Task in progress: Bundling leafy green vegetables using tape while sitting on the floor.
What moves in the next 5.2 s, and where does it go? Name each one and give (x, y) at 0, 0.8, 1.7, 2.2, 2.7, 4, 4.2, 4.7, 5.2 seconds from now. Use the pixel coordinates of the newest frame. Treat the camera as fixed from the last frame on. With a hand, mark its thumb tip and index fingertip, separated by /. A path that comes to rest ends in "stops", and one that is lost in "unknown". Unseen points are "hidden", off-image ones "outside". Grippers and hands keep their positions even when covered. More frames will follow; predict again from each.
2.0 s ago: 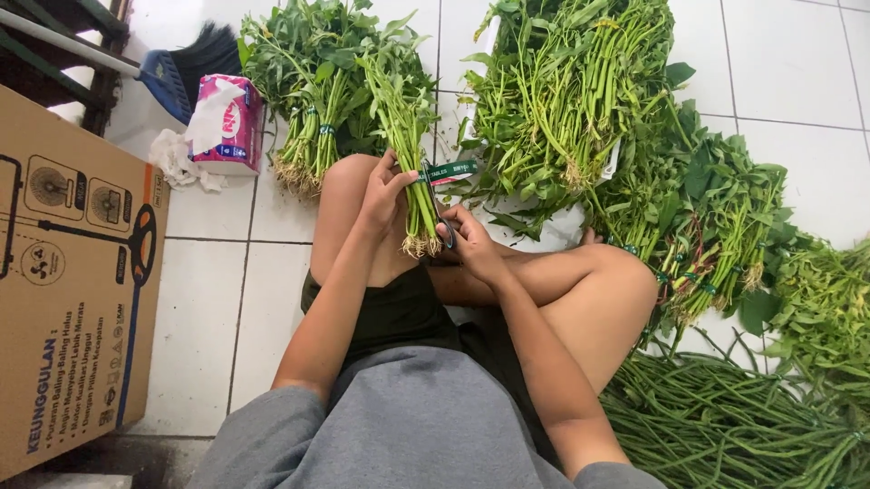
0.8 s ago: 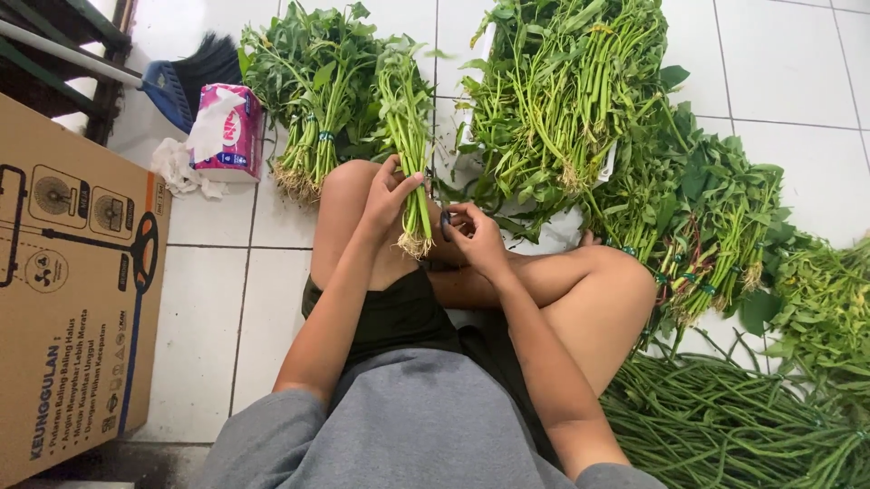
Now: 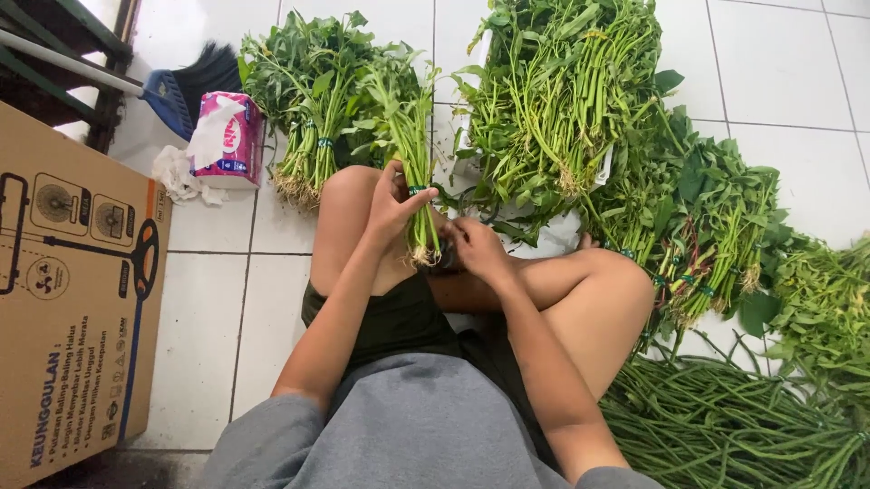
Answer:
taped bundle of water spinach: (411, 152) (423, 128) (486, 129) (465, 113) (465, 119) (431, 110) (421, 116) (422, 130) (423, 132)
black-handled scissors: (446, 249) (498, 228) stops
left hand: (440, 191)/(416, 172) (442, 183)/(453, 189) (480, 184)/(482, 205) (471, 165)/(479, 155) (480, 161)/(474, 139) (434, 139)/(446, 126) (421, 147)/(430, 134) (423, 160)/(430, 141) (439, 166)/(438, 153)
right hand: (449, 224)/(448, 228) (446, 230)/(439, 209) (495, 202)/(459, 201) (461, 218)/(456, 207) (465, 196)/(459, 203) (434, 228)/(452, 204) (444, 231)/(448, 205) (453, 221)/(449, 211) (447, 228)/(436, 220)

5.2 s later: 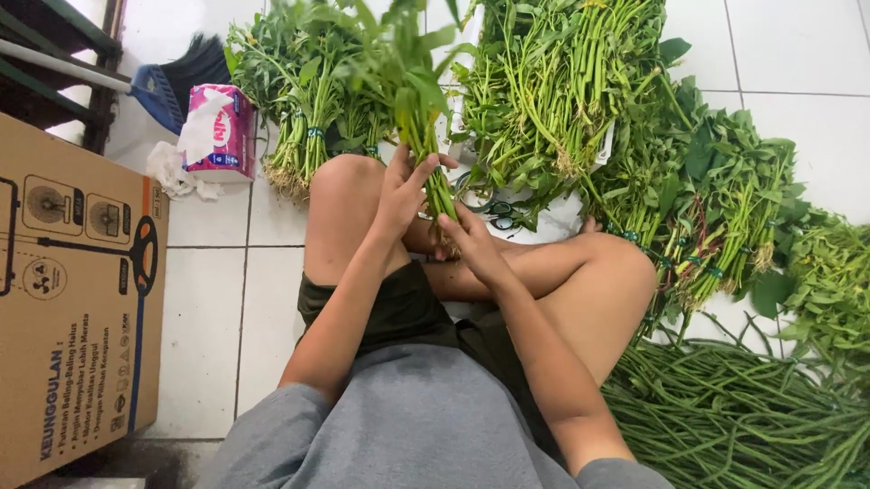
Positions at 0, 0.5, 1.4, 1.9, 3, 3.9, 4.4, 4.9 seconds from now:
taped bundle of water spinach: (416, 120) (408, 118) (307, 96) (327, 112) (302, 105) stops
left hand: (432, 155)/(431, 141) (408, 158)/(400, 143) (269, 106)/(264, 100) (301, 126)/(284, 109) (493, 173)/(467, 166) (522, 97)/(522, 91) (521, 125)/(520, 112) (521, 121)/(518, 113)
right hand: (443, 218)/(432, 210) (401, 208)/(393, 211) (275, 107)/(269, 65) (305, 123)/(305, 119) (576, 101)/(573, 100) (543, 111)/(575, 98) (544, 122)/(580, 110) (552, 120)/(583, 107)

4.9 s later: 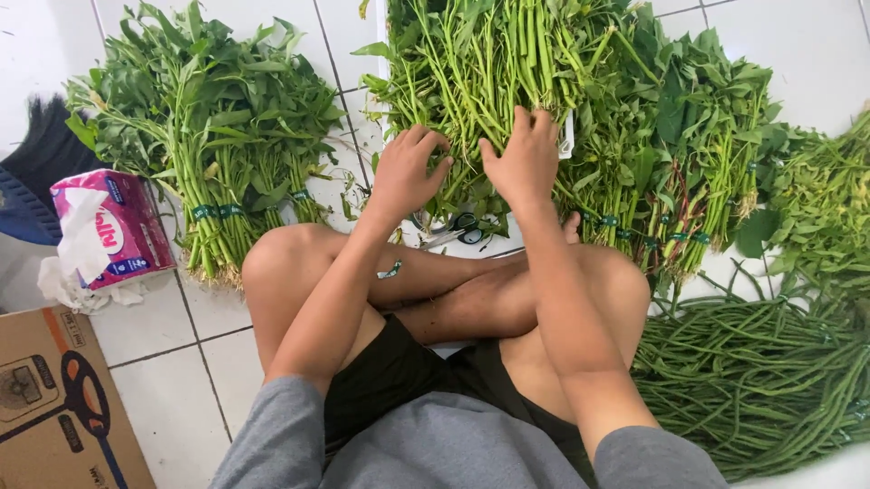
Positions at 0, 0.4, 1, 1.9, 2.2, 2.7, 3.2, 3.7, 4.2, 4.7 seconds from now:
loose bunch of water spinach: hidden hidden hidden outside outside outside outside (532, 11) (508, 8) (484, 78)
left hand: (450, 157)/(444, 149) (450, 160)/(444, 152) (454, 157)/(447, 145) (588, 13)/outside (593, 24)/outside (562, 15)/outside outside (542, 55)/(502, 17) (498, 47)/outside (461, 124)/(431, 106)
right hand: (485, 138)/(517, 113) (498, 137)/(522, 117) (491, 137)/(519, 117) (580, 67)/(593, 64) (572, 80)/(591, 62) (622, 66)/(628, 53) (604, 63)/(610, 54) (571, 71)/(574, 63) (580, 47)/(571, 52) (514, 98)/(519, 97)

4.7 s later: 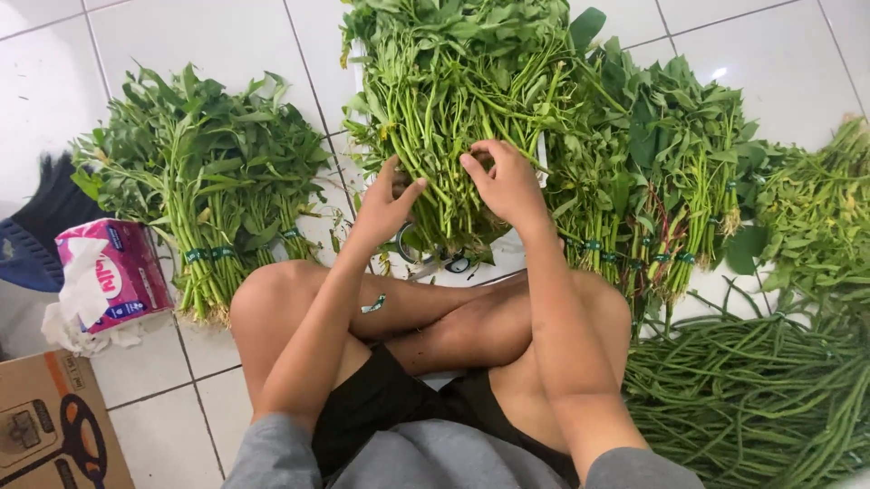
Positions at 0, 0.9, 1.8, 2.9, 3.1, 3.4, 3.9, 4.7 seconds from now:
loose bunch of water spinach: (438, 136) (448, 138) (444, 137) (435, 141) (438, 142) (451, 134) (500, 135) (459, 134)
left hand: (419, 178)/(395, 160) (413, 209)/(398, 247) (398, 182)/(409, 171) (422, 187)/(434, 192) (425, 189)/(430, 196) (396, 176)/(415, 180) (413, 177)/(415, 165) (415, 173)/(414, 165)
right hand: (466, 153)/(476, 149) (449, 194)/(469, 159) (450, 161)/(481, 142) (431, 169)/(469, 149) (422, 180)/(467, 149) (431, 156)/(477, 133) (512, 157)/(504, 127) (439, 178)/(464, 131)

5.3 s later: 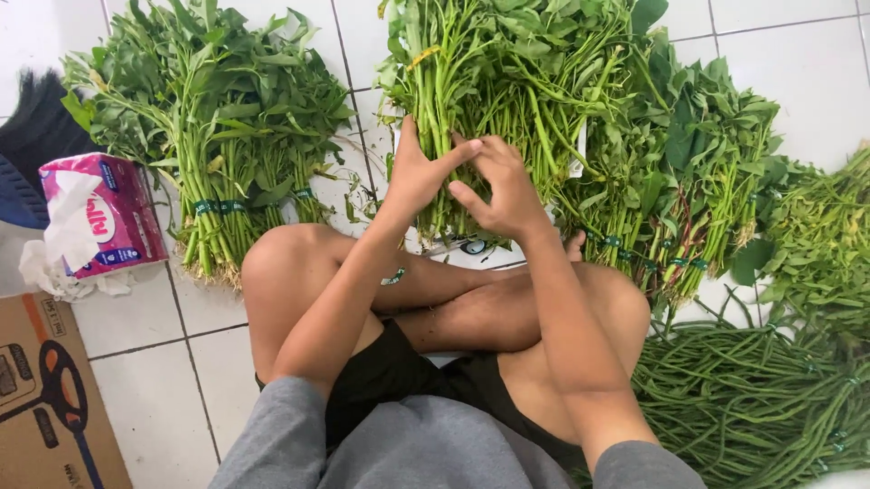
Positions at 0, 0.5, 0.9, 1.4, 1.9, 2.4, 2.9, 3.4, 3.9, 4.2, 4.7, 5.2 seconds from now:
loose bunch of water spinach: (435, 109) (424, 102) (419, 101) (425, 102) (417, 94) (414, 102) (412, 107) (365, 116) (488, 110) (483, 120) stops
left hand: (495, 143)/(420, 114) (432, 137)/(399, 108) (429, 128)/(387, 112) (432, 172)/(403, 116) (437, 151)/(387, 92) (413, 173)/(411, 106) (418, 187)/(410, 119) (410, 200)/(375, 110) (508, 174)/(461, 115) (482, 153)/(449, 133) (474, 157)/(454, 159) (457, 167)/(458, 154)
right hand: (454, 184)/(449, 147) (477, 149)/(480, 125) (510, 128)/(505, 114) (466, 157)/(472, 133) (447, 167)/(447, 139) (479, 135)/(502, 94) (501, 122)/(522, 94) (485, 148)/(478, 121) (521, 107)/(486, 99) (469, 148)/(494, 127) (467, 135)/(511, 143) (484, 154)/(482, 136)

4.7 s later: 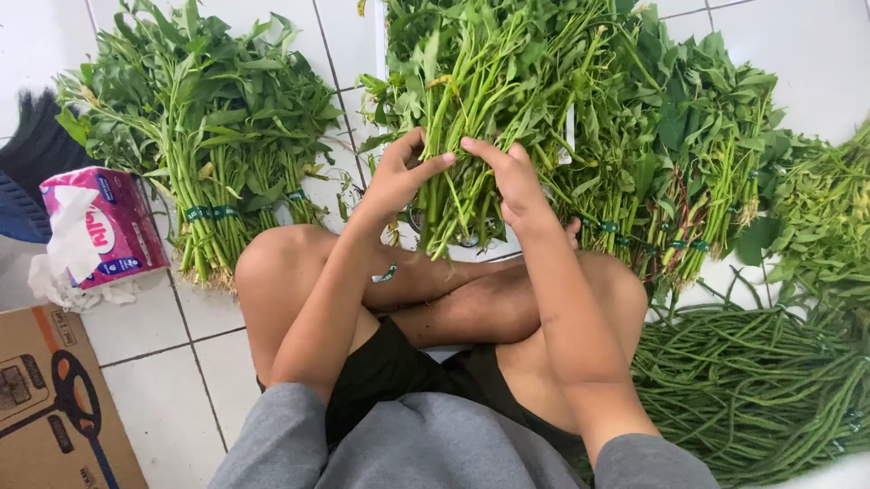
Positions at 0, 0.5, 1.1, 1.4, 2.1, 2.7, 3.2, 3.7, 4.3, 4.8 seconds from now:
loose bunch of water spinach: (465, 120) (462, 121) (467, 120) (470, 120) (556, 110) (670, 117) (636, 110) (599, 128) (549, 194) (530, 226)
small handful of water spinach stems: hidden hidden hidden hidden (380, 85) (410, 69) (427, 104) stops
left hand: (457, 154)/(437, 157) (442, 165)/(443, 152) (438, 163)/(436, 154) (447, 161)/(438, 145) (396, 110)/(390, 120) (427, 90)/(430, 94) (485, 126)/(448, 84) (520, 238)/(518, 211) (491, 272)/(477, 240) (346, 283)/(429, 252)
right hand: (448, 133)/(497, 138) (467, 151)/(467, 133) (468, 177)/(511, 110) (451, 180)/(475, 129) (536, 123)/(553, 84) (652, 117)/(649, 94) (603, 135)/(644, 58) (573, 161)/(581, 97) (515, 244)/(520, 199) (495, 227)/(499, 203)

